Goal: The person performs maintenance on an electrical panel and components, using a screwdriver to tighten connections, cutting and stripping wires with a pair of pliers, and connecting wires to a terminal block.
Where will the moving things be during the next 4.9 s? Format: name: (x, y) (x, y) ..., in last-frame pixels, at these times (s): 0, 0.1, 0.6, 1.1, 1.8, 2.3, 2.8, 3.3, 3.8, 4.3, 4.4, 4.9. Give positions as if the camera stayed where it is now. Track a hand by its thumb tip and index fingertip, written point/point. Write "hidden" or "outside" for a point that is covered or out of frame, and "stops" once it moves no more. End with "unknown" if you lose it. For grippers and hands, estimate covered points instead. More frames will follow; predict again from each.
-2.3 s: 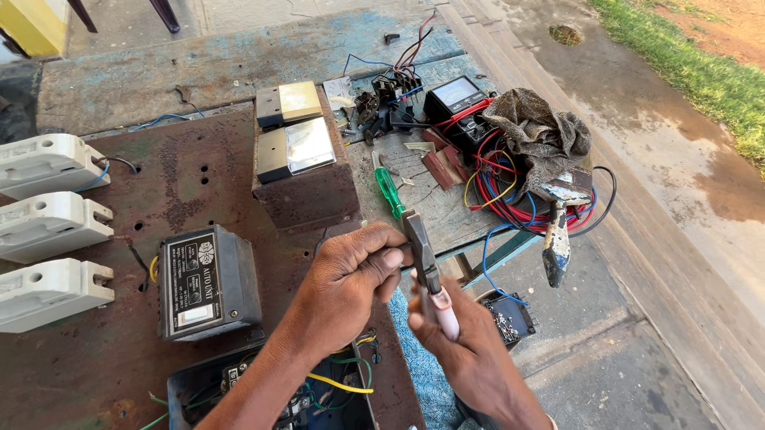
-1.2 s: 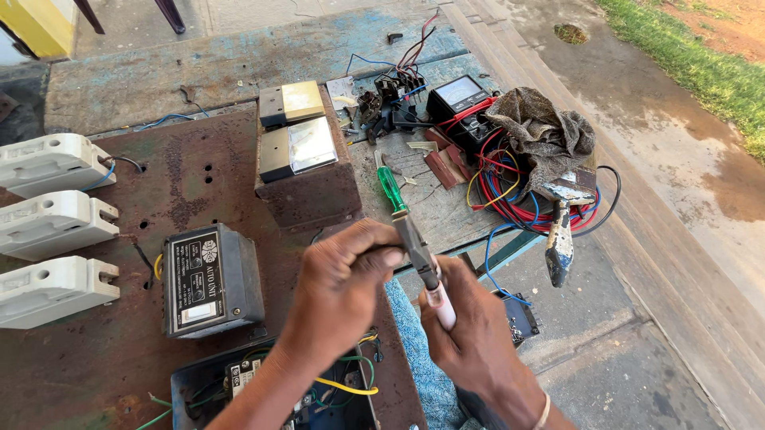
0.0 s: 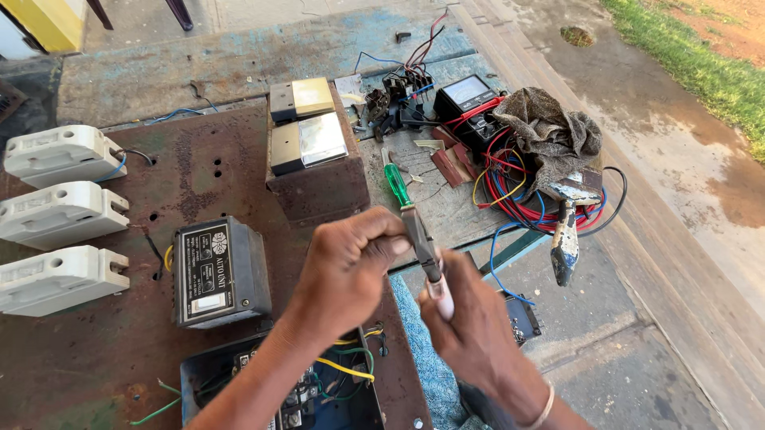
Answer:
black wire: (406, 242) (408, 246) (304, 246) (300, 246) (302, 250) (405, 249) (300, 249) (406, 250) (306, 248) stops
left hand: (405, 242)/(416, 244) (407, 243)/(420, 251) (400, 239)/(395, 248) (394, 239)/(396, 234) (403, 244)/(406, 239) (397, 254)/(412, 261) (386, 264)/(393, 247) (399, 252)/(411, 257) (398, 243)/(396, 246) (396, 267)/(397, 251) stops
right hand: (426, 295)/(431, 273) (440, 280)/(444, 230) (413, 321)/(410, 286) (411, 331)/(402, 290) (412, 309)/(409, 292) (452, 281)/(460, 230) (416, 343)/(401, 298) (449, 280)/(456, 216) (414, 332)/(410, 279) (417, 331)/(409, 296) (412, 326)/(409, 299) (410, 343)/(407, 313)

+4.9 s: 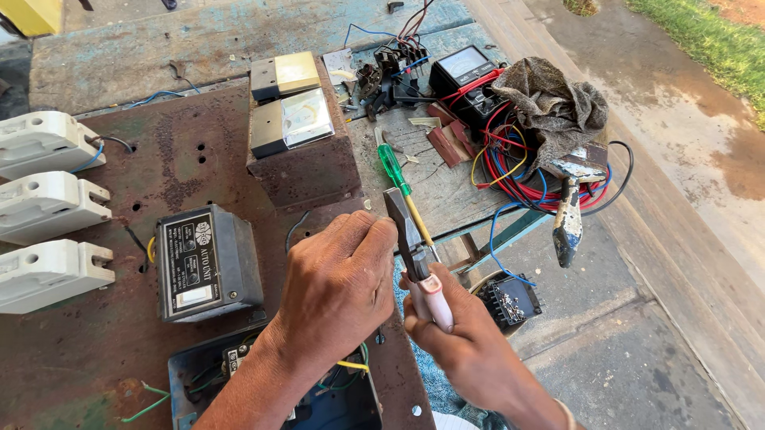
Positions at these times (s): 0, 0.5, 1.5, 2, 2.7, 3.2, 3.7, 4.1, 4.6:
pink-handled pliers: (420, 268) (436, 259) (430, 259) (429, 263) (418, 269) (418, 295) (482, 323) (470, 312) (478, 420)
black wire: (292, 232) (301, 225) (312, 216) (314, 220) (304, 223) (276, 269) (415, 266) (341, 227) (355, 264)
left hand: (391, 251)/(389, 241) (395, 233)/(391, 235) (387, 237)/(403, 240) (393, 226)/(398, 229) (375, 235)/(378, 229) (396, 231)/(406, 225) (376, 205)/(414, 222) (386, 164)/(403, 161) (392, 165)/(414, 168)
right hand: (407, 332)/(404, 301) (433, 276)/(441, 228) (433, 288)/(435, 220) (421, 293)/(425, 269) (411, 339)/(395, 294) (435, 219)/(380, 240) (484, 287)/(455, 241) (464, 262)/(444, 261) (482, 290)/(494, 297)

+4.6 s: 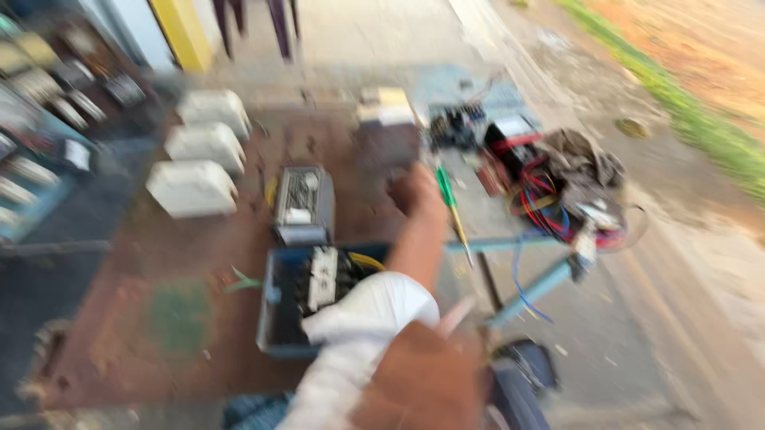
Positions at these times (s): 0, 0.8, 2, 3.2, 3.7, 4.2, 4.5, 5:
pink-handled pliers: (454, 315) (530, 290) (527, 337) (508, 326) (428, 244) (410, 247) (435, 199) (538, 178)
black wire: (377, 192) (385, 224) stops
black contactor with white label: (326, 281) (326, 281) (326, 281) (326, 281) (326, 281) (297, 293) (303, 246) (524, 107)
left hand: (411, 163)/(427, 166) (475, 232)/(473, 241) (492, 263)/(485, 270) (483, 253)/(482, 247) (285, 311)/(279, 246) (284, 337)/(280, 249) (290, 291)/(279, 189) (391, 231)/(383, 170)
right hand: (461, 215)/(471, 228) (512, 241)/(499, 241) (499, 310)/(474, 268) (494, 288)/(475, 267) (326, 296)/(327, 249) (302, 331)/(301, 251) (308, 293)/(308, 204) (553, 71)/(520, 90)

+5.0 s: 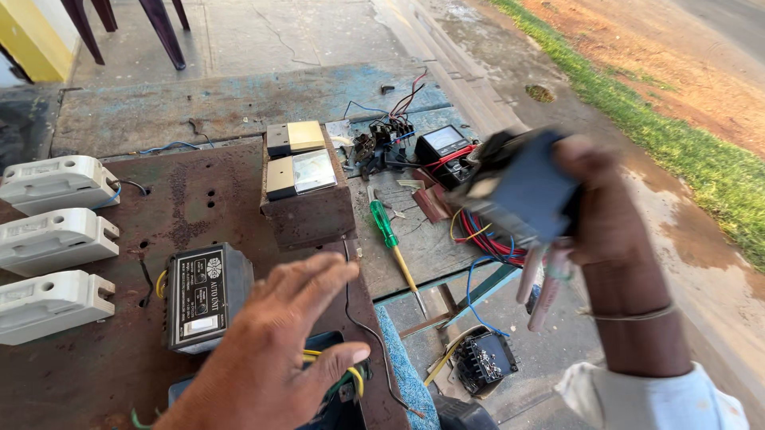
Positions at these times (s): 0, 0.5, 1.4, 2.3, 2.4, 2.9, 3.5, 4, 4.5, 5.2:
pink-handled pliers: (541, 272) (520, 245) (496, 240) (431, 283) (432, 285) (438, 309) (420, 321) (410, 317) (411, 327) (420, 307)
black wire: (356, 322) (356, 322) (356, 322) (356, 322) (356, 322) (413, 324) (368, 275) (323, 264) (295, 275) (335, 254)
black contactor with white label: (520, 185) (422, 215) (425, 201) stops
left hand: (366, 355)/(349, 265) (294, 390)/(301, 379) (333, 343)/(334, 328) (355, 357)/(369, 335) (363, 378)/(389, 347) (392, 342)/(409, 341) (366, 284)/(380, 289) (376, 300)/(390, 302) (386, 297)/(383, 292) (386, 295)/(396, 300)
right hand: (558, 150)/(508, 156) (412, 212)/(446, 189) (505, 160)/(484, 179) (417, 309)/(407, 297) (423, 317)/(409, 312) (441, 343)/(420, 320) (429, 365)/(414, 297) (414, 337)/(419, 288) (398, 382)/(398, 331) (417, 322)/(424, 268)

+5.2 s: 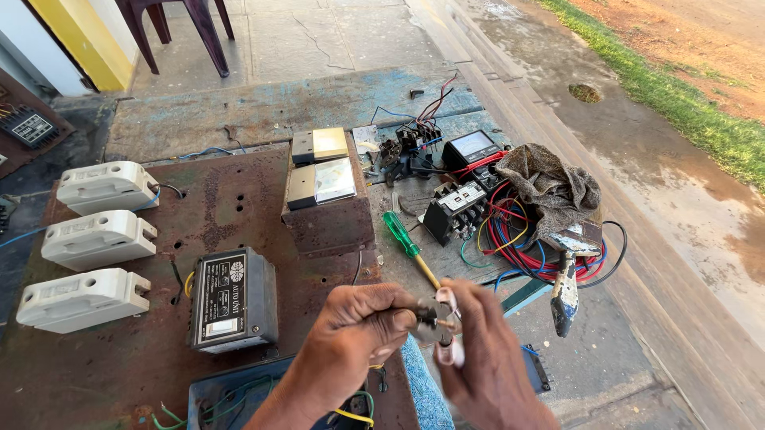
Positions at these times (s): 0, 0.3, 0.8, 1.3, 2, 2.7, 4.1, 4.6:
pink-handled pliers: (445, 327) (439, 338) (452, 340) (426, 328) (427, 330) (436, 320) (403, 326) (484, 306)
black wire: (357, 270) (350, 276) (333, 282) (296, 319) (290, 300) (284, 282) (319, 278) (421, 262)
left hand: (409, 315)/(419, 321) (417, 311)/(428, 312) (419, 319)/(416, 312) (389, 301)/(388, 300) (382, 287)/(392, 297) (374, 302)/(369, 287) (399, 254)/(414, 239) (338, 236)/(355, 285)
right hand: (442, 342)/(451, 287) (431, 367)/(430, 330) (443, 387)/(436, 353) (418, 380)/(416, 342) (411, 379)/(404, 334) (436, 382)/(417, 339) (430, 270)/(376, 300) (493, 231)/(479, 236)

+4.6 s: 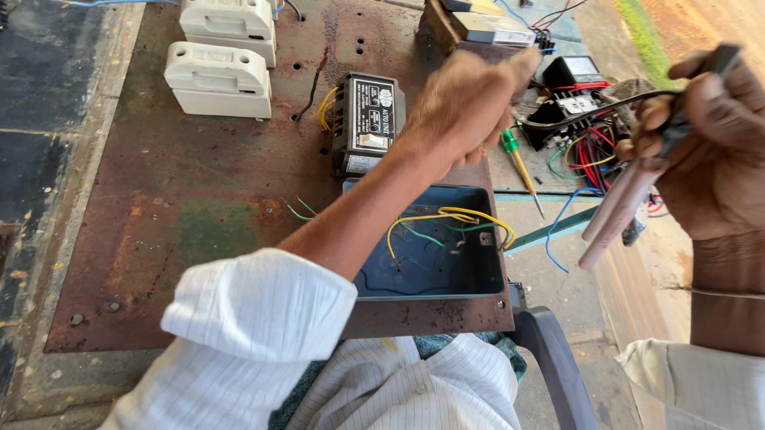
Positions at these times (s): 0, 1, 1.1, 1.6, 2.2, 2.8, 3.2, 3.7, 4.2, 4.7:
pink-handled pliers: (651, 158) (601, 317) (633, 236) (616, 250) (621, 258) (664, 229) (630, 291) (665, 279) (628, 273) (619, 249)
black wire: (598, 110) (513, 121) (521, 120) (508, 124) (515, 126) (530, 122) (543, 118) (572, 160) (540, 156) (532, 143)
left hand: (532, 61)/(506, 125) (552, 131)/(561, 138) (546, 129)/(552, 140) (541, 146)/(546, 151) (524, 144)/(529, 153) (520, 137)/(523, 143) (526, 139)/(544, 134) (645, 239)/(660, 230) (612, 211)/(621, 201) (593, 187)/(593, 184)
right hand: (717, 80)/(687, 89) (625, 206)/(605, 238) (614, 214)/(604, 238) (595, 229)/(597, 243) (602, 238)/(598, 258) (645, 227)/(634, 232) (603, 267)/(609, 261) (636, 252)/(640, 251) (638, 209)/(619, 204) (642, 184)/(612, 190)

